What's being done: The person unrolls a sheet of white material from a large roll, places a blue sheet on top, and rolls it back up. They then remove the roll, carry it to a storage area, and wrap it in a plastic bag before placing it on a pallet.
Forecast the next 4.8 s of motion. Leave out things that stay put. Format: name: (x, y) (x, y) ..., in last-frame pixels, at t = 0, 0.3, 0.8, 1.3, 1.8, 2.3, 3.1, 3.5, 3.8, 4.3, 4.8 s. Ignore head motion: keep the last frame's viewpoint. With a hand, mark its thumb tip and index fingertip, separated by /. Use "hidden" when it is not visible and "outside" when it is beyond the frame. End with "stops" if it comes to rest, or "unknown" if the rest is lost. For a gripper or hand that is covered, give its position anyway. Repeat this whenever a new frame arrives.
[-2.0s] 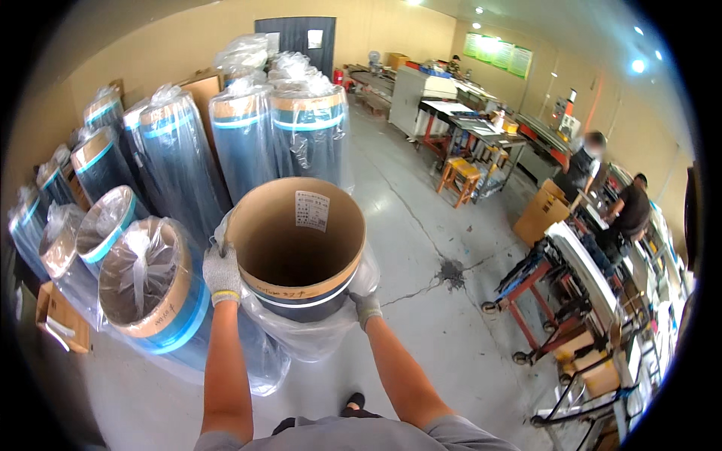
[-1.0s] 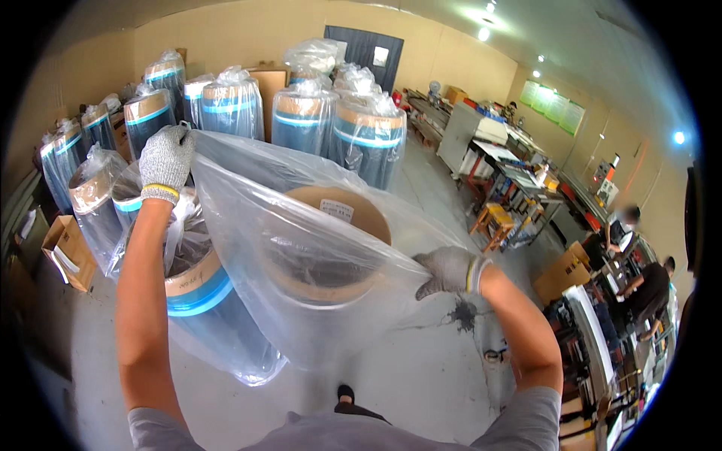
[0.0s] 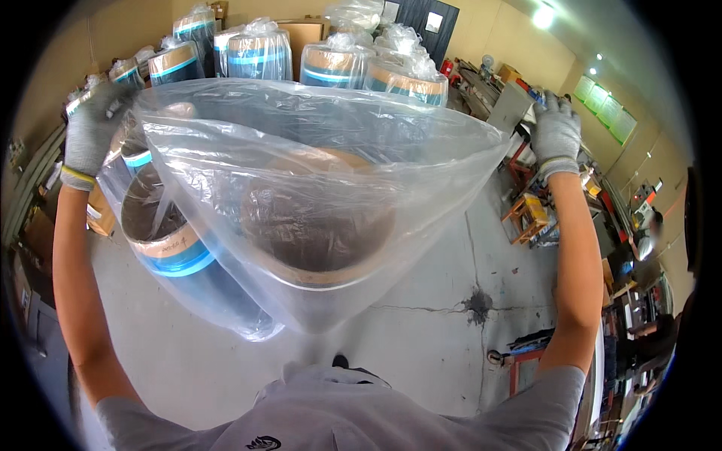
clear plastic bag: (316, 186) (310, 193) (318, 161) (313, 154) (316, 181) (355, 168) (345, 172) (330, 186) (330, 191) (324, 188) (328, 192)
left hand: (115, 111)/(117, 92) (161, 141)/(167, 130) (130, 54)/(131, 55) (163, 45)/(164, 46) (284, 137)/(282, 116) (328, 121)/(329, 91) (377, 105)/(363, 75) (363, 112)/(350, 82) (338, 140)/(350, 119) (274, 113)/(281, 118) (322, 117)/(329, 115)
right hand: (529, 120)/(539, 94) (481, 146)/(488, 148) (550, 92)/(549, 105) (366, 109)/(390, 13) (285, 85)/(307, 69) (402, 132)/(395, 59) (375, 97)/(366, 76) (343, 175)/(360, 120) (333, 145)/(344, 131) (338, 151)/(335, 146) (342, 156)/(343, 136)

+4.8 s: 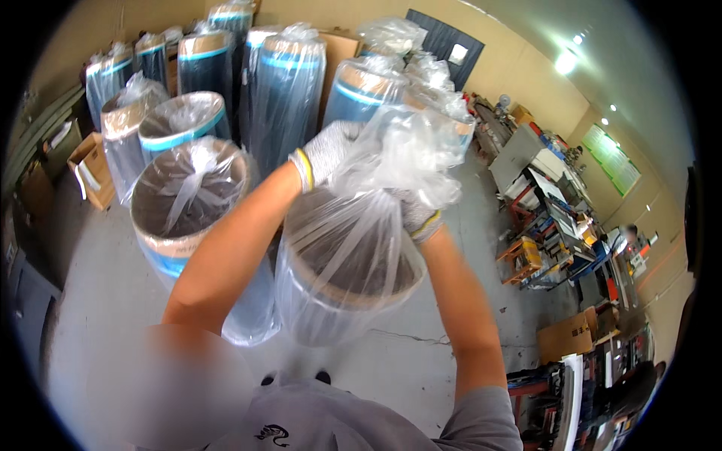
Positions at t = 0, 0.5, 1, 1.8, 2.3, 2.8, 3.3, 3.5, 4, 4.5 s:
clear plastic bag: (363, 220) (361, 216) (367, 218) (366, 218) (361, 219) (356, 225) (362, 236) (370, 233) (381, 243) (365, 243)
left hand: (375, 146)/(379, 144) (322, 126)/(331, 138) (355, 122)/(363, 127) (355, 134)/(363, 133) (332, 178)/(327, 155) (372, 278)/(379, 265) (377, 269)/(401, 239) (390, 245)/(412, 217) (375, 262)/(380, 258) (350, 229)/(365, 226)
right hand: (380, 186)/(384, 166) (389, 180)/(380, 172) (384, 187)/(384, 169) (386, 182)/(385, 161) (375, 176)/(389, 147) (370, 187)/(380, 177) (384, 230)/(379, 192) (405, 247)/(404, 228) (395, 275)/(391, 265) (377, 228)/(369, 221)

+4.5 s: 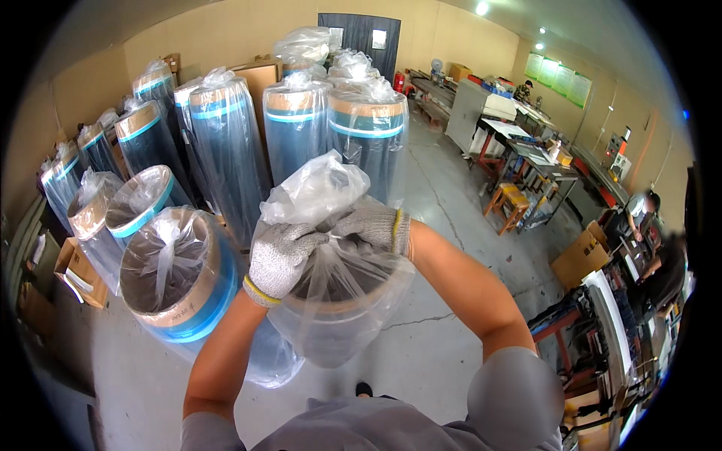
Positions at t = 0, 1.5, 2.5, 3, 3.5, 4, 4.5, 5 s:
large dark roll with cardboard core: (333, 293) (333, 293) (333, 293) (335, 271) (415, 320) (508, 309) (532, 230) (516, 179)
clear plastic bag: (327, 254) (333, 246) (332, 239) (330, 246) (431, 317) (530, 304) (547, 222) (524, 171)
left hand: (309, 246)/(321, 239) (340, 230)/(341, 212) (315, 207)/(318, 197) (296, 291)/(295, 272) (379, 343)/(367, 327) (531, 284)/(532, 267) (558, 258)/(564, 235) (521, 151)/(520, 145)
right hand: (334, 236)/(325, 232) (385, 186)/(379, 212) (333, 202)/(328, 194) (376, 230)/(376, 218) (427, 414)/(435, 391) (565, 360)/(569, 346) (580, 246)/(579, 242) (538, 168)/(539, 165)

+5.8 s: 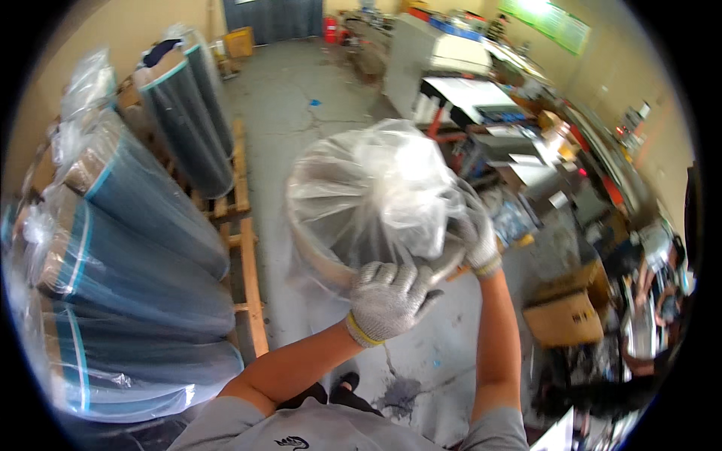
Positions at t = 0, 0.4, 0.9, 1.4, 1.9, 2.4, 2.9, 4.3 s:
large dark roll with cardboard core: (367, 220) (350, 142) (342, 71) (336, 57) (322, 38) (312, 24) (301, 18) (239, 20)
clear plastic bag: (378, 205) (369, 128) (347, 61) (343, 47) (327, 32) (316, 20) (307, 15) (235, 18)
left hand: (435, 295)/(428, 270) (348, 93)/(350, 82) (346, 57)/(342, 51) (343, 31)/(341, 27) (319, 24)/(318, 21) (318, 17)/(316, 17) (312, 13)/(310, 13) (231, 21)/(227, 18)
right hand: (455, 214)/(448, 207) (439, 149)/(436, 140) (376, 73)/(373, 72) (377, 36)/(378, 36) (349, 28)/(346, 30) (333, 22)/(332, 22) (320, 15)/(317, 15) (241, 17)/(238, 15)

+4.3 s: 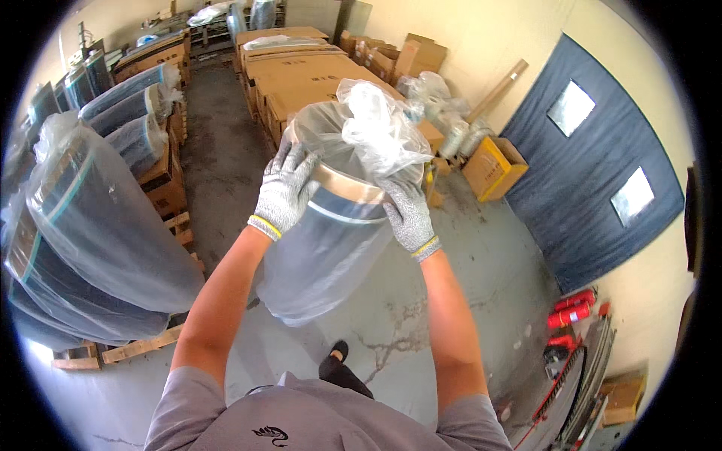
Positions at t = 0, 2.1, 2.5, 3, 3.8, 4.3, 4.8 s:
large dark roll with cardboard core: (333, 220) (262, 128) (244, 139) (190, 123) (136, 127) (78, 159) (61, 192)
clear plastic bag: (344, 192) (265, 107) (247, 110) (190, 91) (133, 99) (71, 140) (46, 191)
left hand: (312, 185)/(314, 154) (254, 152)/(241, 171) (260, 206)/(277, 192) (220, 185)/(243, 169) (159, 166)/(161, 152) (110, 156)/(106, 165) (152, 207)/(158, 220)
right hand: (387, 205)/(384, 183) (295, 73)/(289, 67) (272, 58)/(267, 56) (223, 14)/(221, 9) (167, 34)/(163, 31) (92, 70)/(90, 73) (43, 133)/(39, 133)

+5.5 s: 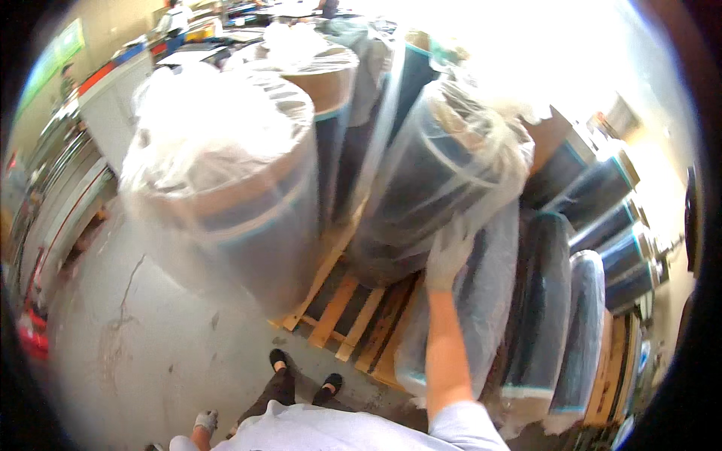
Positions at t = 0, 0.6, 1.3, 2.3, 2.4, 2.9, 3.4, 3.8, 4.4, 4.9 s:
large dark roll with cardboard core: (431, 186) (482, 183) (482, 183) (482, 183) (482, 183) hidden hidden hidden hidden hidden
clear plastic bag: (448, 160) (499, 172) (499, 172) (499, 172) (499, 172) hidden hidden hidden hidden hidden
left hand: (217, 412)/(218, 416) (169, 398)/(173, 406) (109, 256)/(111, 264) (224, 83)/(224, 86) (237, 84)/(237, 87) (269, 86)/(266, 90) (355, 52)/(356, 55) (344, 66)/(342, 67) (402, 55)/(401, 57) (426, 65)/(423, 65)
right hand: (443, 231)/(457, 216) (323, 352)/(327, 355) (176, 221)/(185, 225) (269, 186)/(265, 194) (277, 175)/(273, 185) (327, 96)/(328, 103) (362, 121)/(359, 124) (396, 79)/(395, 84) (405, 85)/(401, 89) (438, 85)/(436, 89)

